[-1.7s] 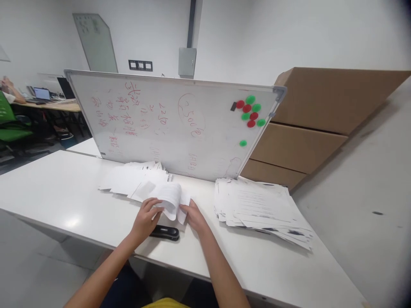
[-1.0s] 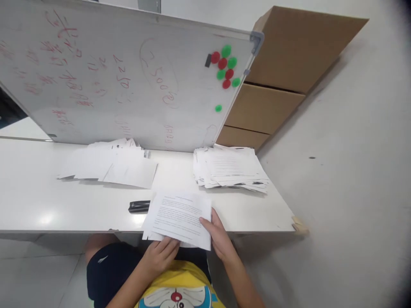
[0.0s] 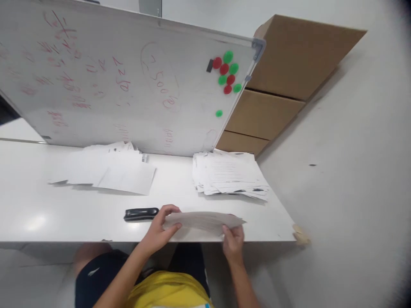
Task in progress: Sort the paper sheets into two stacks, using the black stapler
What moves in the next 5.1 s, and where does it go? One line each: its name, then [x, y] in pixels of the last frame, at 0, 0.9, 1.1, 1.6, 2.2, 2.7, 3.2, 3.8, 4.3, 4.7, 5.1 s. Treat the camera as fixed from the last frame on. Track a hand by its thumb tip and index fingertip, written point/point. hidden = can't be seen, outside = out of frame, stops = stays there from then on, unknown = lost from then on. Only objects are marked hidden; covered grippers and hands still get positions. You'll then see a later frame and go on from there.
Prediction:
black stapler: [141, 214] [144, 214] [144, 213] [136, 214] [129, 221] stops
paper set with dense printed text: [204, 224] [186, 240] [181, 239] [180, 236] [225, 172] stops
mostly blank paper set: [127, 176] [127, 176] [127, 176] [127, 176] [127, 176] [128, 187] [137, 181] [135, 180] [124, 189] [135, 184] [157, 184]
left hand: [176, 218]/[176, 209] [145, 215]/[154, 206] [146, 215]/[156, 206] [145, 217]/[157, 207] [96, 197]/[95, 190] [108, 189]/[111, 196] [108, 192]/[114, 190] [106, 191]/[113, 193] [130, 204]/[136, 207] [130, 192]/[136, 195] [151, 214]/[157, 207]
right hand: [219, 220]/[217, 215] [207, 228]/[207, 219] [203, 228]/[202, 220] [200, 223]/[200, 216] [237, 168]/[240, 159] [164, 192]/[165, 183] [150, 201]/[154, 187] [150, 197]/[153, 185] [147, 199]/[145, 190] [163, 184]/[161, 181] [175, 190]/[172, 185]

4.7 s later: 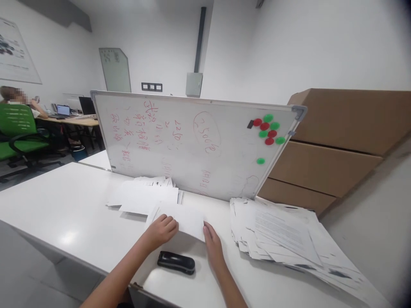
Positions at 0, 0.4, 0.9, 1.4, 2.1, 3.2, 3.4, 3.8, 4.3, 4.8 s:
black stapler: [177, 263] [177, 263] [177, 263] [187, 257] [185, 257] [184, 248] [190, 254] stops
mostly blank paper set: [180, 221] [205, 227] [258, 273] [249, 294] outside outside [300, 257] [293, 235] [293, 231] [293, 231]
paper set with printed table: [146, 204] [146, 204] [146, 204] [146, 204] [146, 204] [146, 204] [146, 204] [146, 204] [193, 248] [173, 257]
blank white sheet: [149, 198] [149, 198] [149, 198] [149, 198] [149, 198] [149, 198] [149, 198] [149, 198] [195, 242] [202, 276]
left hand: [174, 228]/[178, 233] [194, 262]/[202, 256] [224, 260]/[213, 229] [199, 277]/[203, 255] [188, 264]/[190, 252] [180, 267]/[197, 254] [179, 265]/[190, 248] [152, 227]/[157, 212] [186, 248]/[188, 248] [168, 246]/[165, 258]
right hand: [205, 227]/[201, 222] [223, 239]/[217, 232] [272, 291]/[273, 284] outside/[272, 307] outside outside [333, 282]/[335, 268] [316, 247]/[322, 233] [239, 307]/[249, 279] [234, 282]/[225, 287]

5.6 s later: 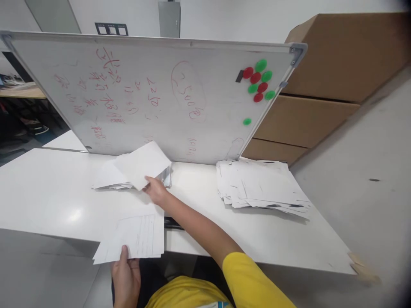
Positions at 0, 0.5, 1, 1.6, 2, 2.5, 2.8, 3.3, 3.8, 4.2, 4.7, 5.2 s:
black stapler: [173, 223] [173, 223] [173, 223] [173, 223] [180, 222] [181, 221] [183, 221] [184, 221] [183, 223] [179, 224] [178, 223] [176, 223]
paper set with printed table: [132, 234] [118, 241] [217, 231] [222, 241] [218, 238] [218, 246] [219, 245] [221, 250] [217, 252] [218, 247] [212, 245] [210, 243]
blank white sheet: [162, 195] [145, 176] stops

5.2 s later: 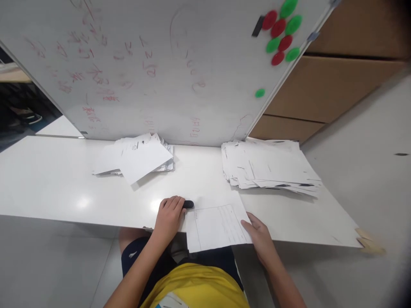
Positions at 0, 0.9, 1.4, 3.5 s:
paper set with printed table: [216, 222] [215, 217] hidden [281, 164]
blank white sheet: [144, 161] [144, 161] [144, 161] [174, 171]
left hand: [183, 208]/[187, 200] [179, 206]/[182, 194] [149, 190]/[151, 175] [187, 189]/[183, 183]
right hand: [241, 218]/[237, 212] [237, 213]/[229, 208] unknown

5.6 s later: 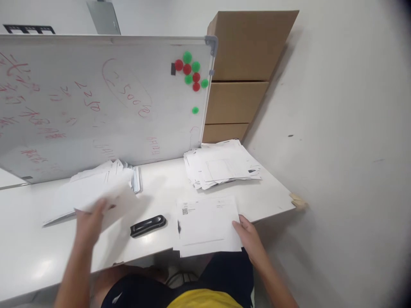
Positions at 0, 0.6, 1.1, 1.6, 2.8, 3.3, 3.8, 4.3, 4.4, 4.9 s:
paper set with QR code: [209, 226] [208, 225] [222, 213] [212, 221] [203, 239] [195, 237] [195, 236] [221, 165] stops
paper set with printed frame: hidden [90, 189] [93, 197] stops
right hand: [232, 220]/[227, 216] [236, 220]/[236, 217] [237, 206]/[239, 203] [231, 223]/[231, 219] [218, 230]/[218, 226] [212, 229]/[211, 226] [210, 223]/[208, 220] [236, 164]/[237, 161] [235, 164]/[236, 159] [216, 217]/[213, 210]

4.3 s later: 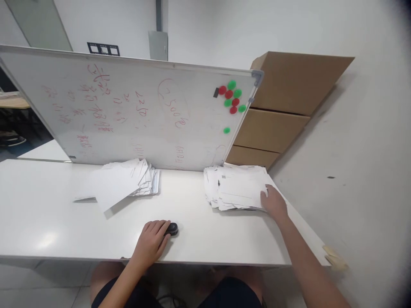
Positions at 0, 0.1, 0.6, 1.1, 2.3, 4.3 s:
paper set with printed frame: [116, 187] [116, 187] [121, 187] [201, 235] [221, 241] [217, 243]
left hand: [168, 235]/[176, 223] [162, 235]/[169, 219] [112, 202]/[116, 196] [154, 208]/[154, 203] [133, 218]/[139, 204] [131, 172]/[132, 167]
right hand: [263, 190]/[264, 187] [263, 190]/[263, 184] [234, 239]/[231, 231] [220, 246]/[216, 236] [242, 250]/[243, 237] [245, 251]/[243, 252]

